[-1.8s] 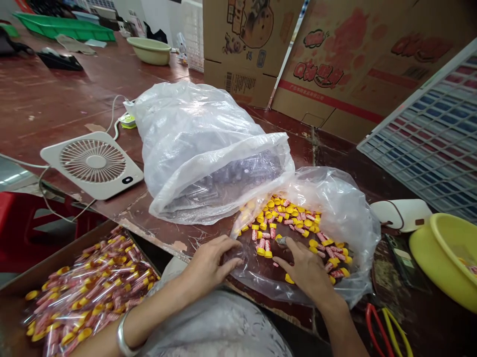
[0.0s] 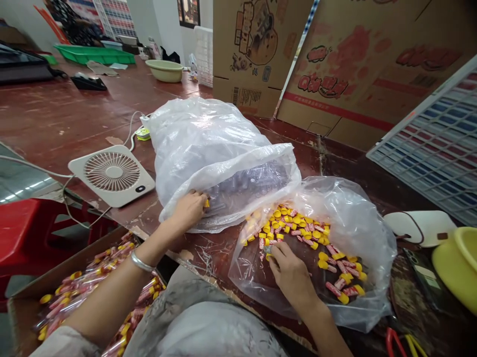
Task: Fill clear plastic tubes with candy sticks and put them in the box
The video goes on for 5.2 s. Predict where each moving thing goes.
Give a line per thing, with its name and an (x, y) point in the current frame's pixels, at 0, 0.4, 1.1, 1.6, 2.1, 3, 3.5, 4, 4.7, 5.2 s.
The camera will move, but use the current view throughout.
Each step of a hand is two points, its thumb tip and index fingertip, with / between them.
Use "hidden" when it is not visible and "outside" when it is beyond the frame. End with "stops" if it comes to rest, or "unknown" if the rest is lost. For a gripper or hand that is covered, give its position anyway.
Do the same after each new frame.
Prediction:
pink candy stick with yellow cap: (206, 203) (235, 261) (231, 234) (218, 206) (234, 337) (218, 272) hidden hidden hidden hidden
pink candy stick with yellow cap: hidden (259, 260) (240, 232) (222, 203) (258, 332) (230, 271) hidden hidden hidden hidden
pink candy stick with yellow cap: hidden hidden hidden hidden (270, 252) (244, 274) hidden hidden hidden hidden
clear plastic tube: hidden hidden hidden hidden (272, 299) (242, 297) hidden hidden hidden hidden
clear plastic tube: hidden hidden hidden hidden hidden hidden hidden hidden (227, 229) (241, 243)
left hand: (202, 205)/(209, 201) (250, 266)/(254, 258) (242, 241)/(239, 240) (220, 208)/(220, 205) (261, 318)/(277, 308) (238, 287)/(241, 281) (103, 258)/(98, 255) (179, 226)/(186, 222) (232, 233)/(233, 225) (247, 254)/(246, 239)
right hand: (272, 255)/(267, 257) (272, 251)/(269, 259) (260, 266)/(273, 239) (285, 251)/(286, 254) (271, 243)/(265, 238) (233, 294)/(239, 265) unknown

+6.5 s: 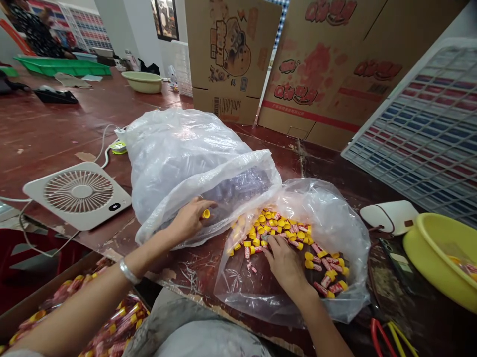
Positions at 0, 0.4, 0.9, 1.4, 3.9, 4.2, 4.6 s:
pink candy stick with yellow cap: (206, 213) (229, 264) (232, 253) (244, 189) hidden hidden hidden
pink candy stick with yellow cap: hidden (258, 252) (247, 253) hidden hidden hidden hidden
left hand: (210, 214)/(216, 208) (252, 275)/(250, 271) (257, 264)/(257, 268) (242, 192)/(244, 191) (88, 275)/(87, 274) (203, 224)/(205, 224) (218, 216)/(215, 213)
right hand: (267, 248)/(265, 246) (263, 251)/(265, 244) (233, 276)/(246, 252) (278, 249)/(278, 250) unknown

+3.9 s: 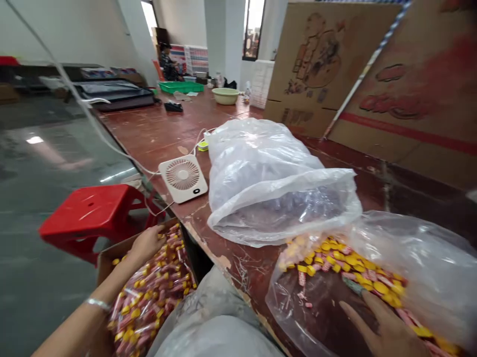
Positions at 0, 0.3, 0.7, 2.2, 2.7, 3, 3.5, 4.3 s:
pink candy stick with yellow cap: hidden hidden hidden (321, 287) (311, 233) (306, 207) (296, 257) (326, 282)
pink candy stick with yellow cap: hidden hidden hidden hidden hidden hidden (376, 329) (345, 292)
left hand: (176, 233)/(175, 232) (265, 226)/(265, 227) (276, 223)/(272, 219) (340, 305)/(328, 303) (323, 248)/(319, 246) (315, 214)/(307, 212) (317, 277)/(315, 268) (364, 318)/(352, 312)

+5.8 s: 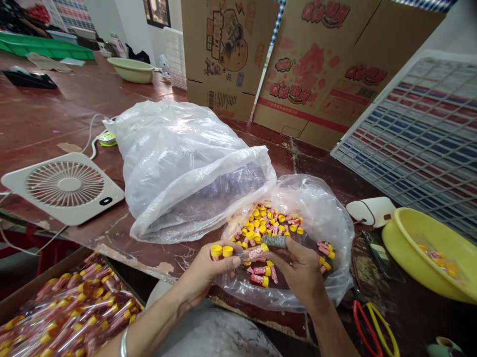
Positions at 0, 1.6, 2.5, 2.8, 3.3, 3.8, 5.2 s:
pink candy stick with yellow cap: hidden hidden (269, 247) (240, 253) (225, 233) hidden (235, 253)
pink candy stick with yellow cap: hidden hidden hidden hidden hidden (263, 263) (247, 253)
left hand: (244, 262)/(242, 255) (165, 230)/(171, 227) (232, 240)/(238, 222) (246, 265)/(241, 234) (241, 238)/(242, 229) (193, 210)/(192, 212) (261, 273)/(258, 260)
right hand: (265, 251)/(273, 258) (270, 268)/(270, 265) (273, 252)/(275, 243) (244, 259)/(238, 248) (231, 278)/(242, 237) (277, 271)/(279, 277) (229, 282)/(246, 248)

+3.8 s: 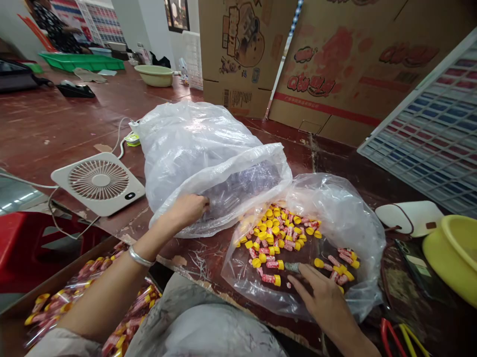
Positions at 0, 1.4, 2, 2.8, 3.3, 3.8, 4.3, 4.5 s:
pink candy stick with yellow cap: hidden (246, 252) (222, 200) (219, 259) (114, 316) hidden hidden hidden
pink candy stick with yellow cap: (275, 265) (258, 254) (247, 254) (232, 255) (129, 313) hidden hidden hidden
pink candy stick with yellow cap: (271, 280) (271, 280) (270, 276) (241, 258) hidden hidden hidden hidden
left hand: (206, 207)/(205, 208) (271, 276)/(269, 262) (217, 198)/(221, 203) (244, 268)/(245, 266) (128, 330)/(134, 313) (170, 261)/(176, 262) (234, 205)/(229, 204) (231, 207)/(228, 205)
right hand: (290, 275)/(292, 281) (238, 282)/(256, 248) (279, 281)/(275, 279) (226, 293)/(239, 255) unknown

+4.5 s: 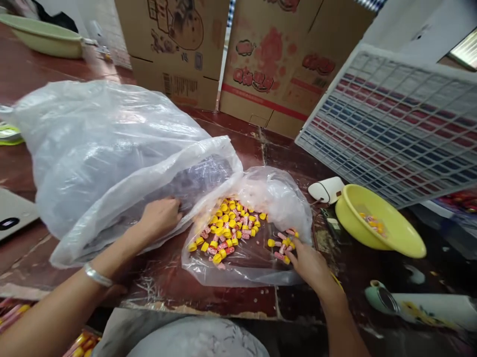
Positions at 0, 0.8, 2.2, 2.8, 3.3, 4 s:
pink candy stick with yellow cap: hidden (221, 258) (163, 206) (168, 278) (175, 280) (183, 245)
clear plastic tube: hidden hidden (182, 203) (194, 273) (193, 280) hidden
pink candy stick with yellow cap: hidden hidden hidden (233, 247) (204, 261) (197, 243)
left hand: (182, 211)/(179, 210) (220, 278)/(226, 255) (183, 207)/(180, 203) (191, 279)/(197, 274) (200, 277)/(206, 276) (201, 248)/(205, 241)
right hand: (290, 249)/(289, 241) (230, 257)/(228, 248) (240, 243)/(239, 245) (240, 251)/(240, 247) (198, 290)/(207, 257) (208, 274)/(220, 240)

